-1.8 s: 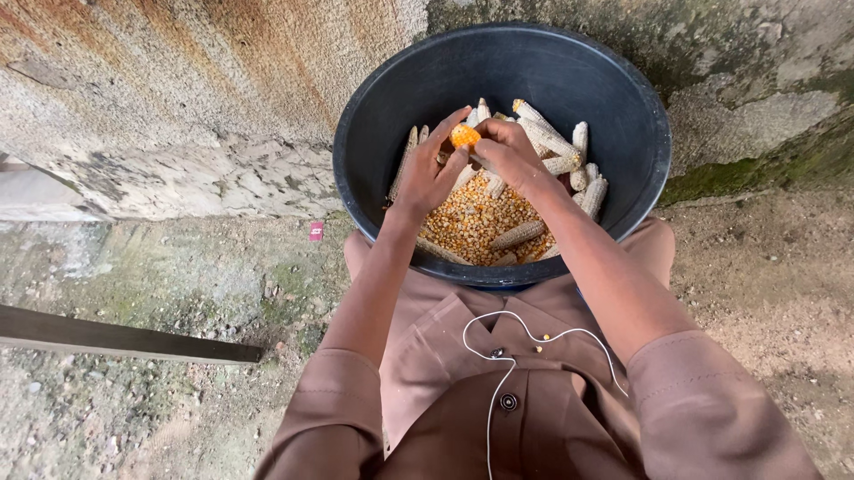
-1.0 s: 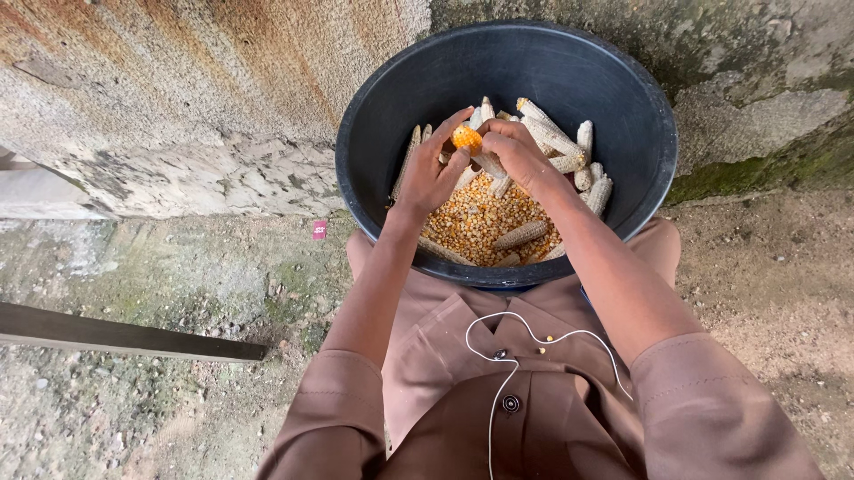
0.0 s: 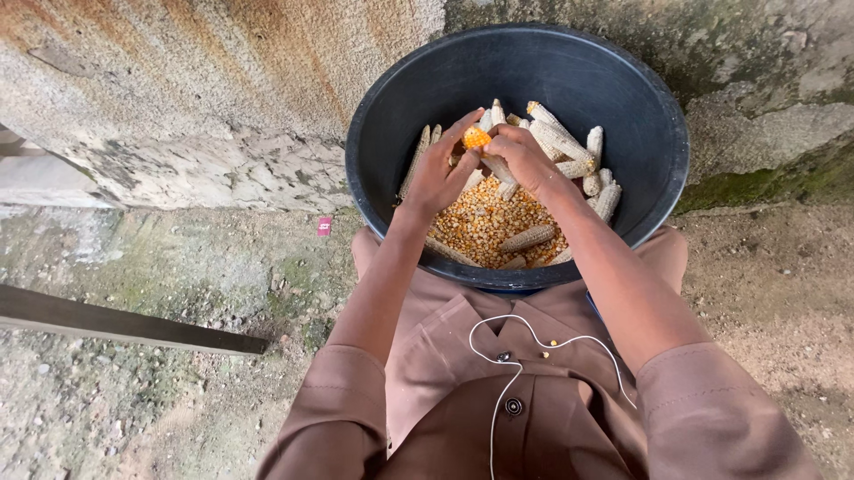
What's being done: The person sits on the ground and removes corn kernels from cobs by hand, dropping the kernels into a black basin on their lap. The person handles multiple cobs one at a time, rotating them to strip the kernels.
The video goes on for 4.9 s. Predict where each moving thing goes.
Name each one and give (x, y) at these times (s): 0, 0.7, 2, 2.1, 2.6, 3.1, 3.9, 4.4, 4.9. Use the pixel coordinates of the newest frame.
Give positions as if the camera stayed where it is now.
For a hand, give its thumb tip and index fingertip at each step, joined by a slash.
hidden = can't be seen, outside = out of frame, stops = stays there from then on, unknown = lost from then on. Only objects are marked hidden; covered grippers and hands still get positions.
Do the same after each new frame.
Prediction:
partly shelled corn cob with orange tip: (492, 160) (489, 158) (509, 164) (510, 162) (507, 158) (488, 150) (478, 150) (464, 148) (467, 141)
left hand: (476, 151)/(481, 110) (473, 147)/(479, 107) (486, 147)/(485, 108) (489, 145)/(490, 110) (488, 141)/(485, 102) (478, 146)/(482, 110) (469, 132)/(467, 111) (469, 121)/(452, 116) (457, 118)/(459, 109)
right hand: (488, 145)/(480, 148) (487, 144)/(478, 148) (496, 134)/(490, 135) (500, 133)/(491, 134) (495, 131)/(488, 122) (489, 134)/(476, 127) (471, 152)/(462, 143) (464, 163)/(468, 156) (470, 165)/(471, 156)

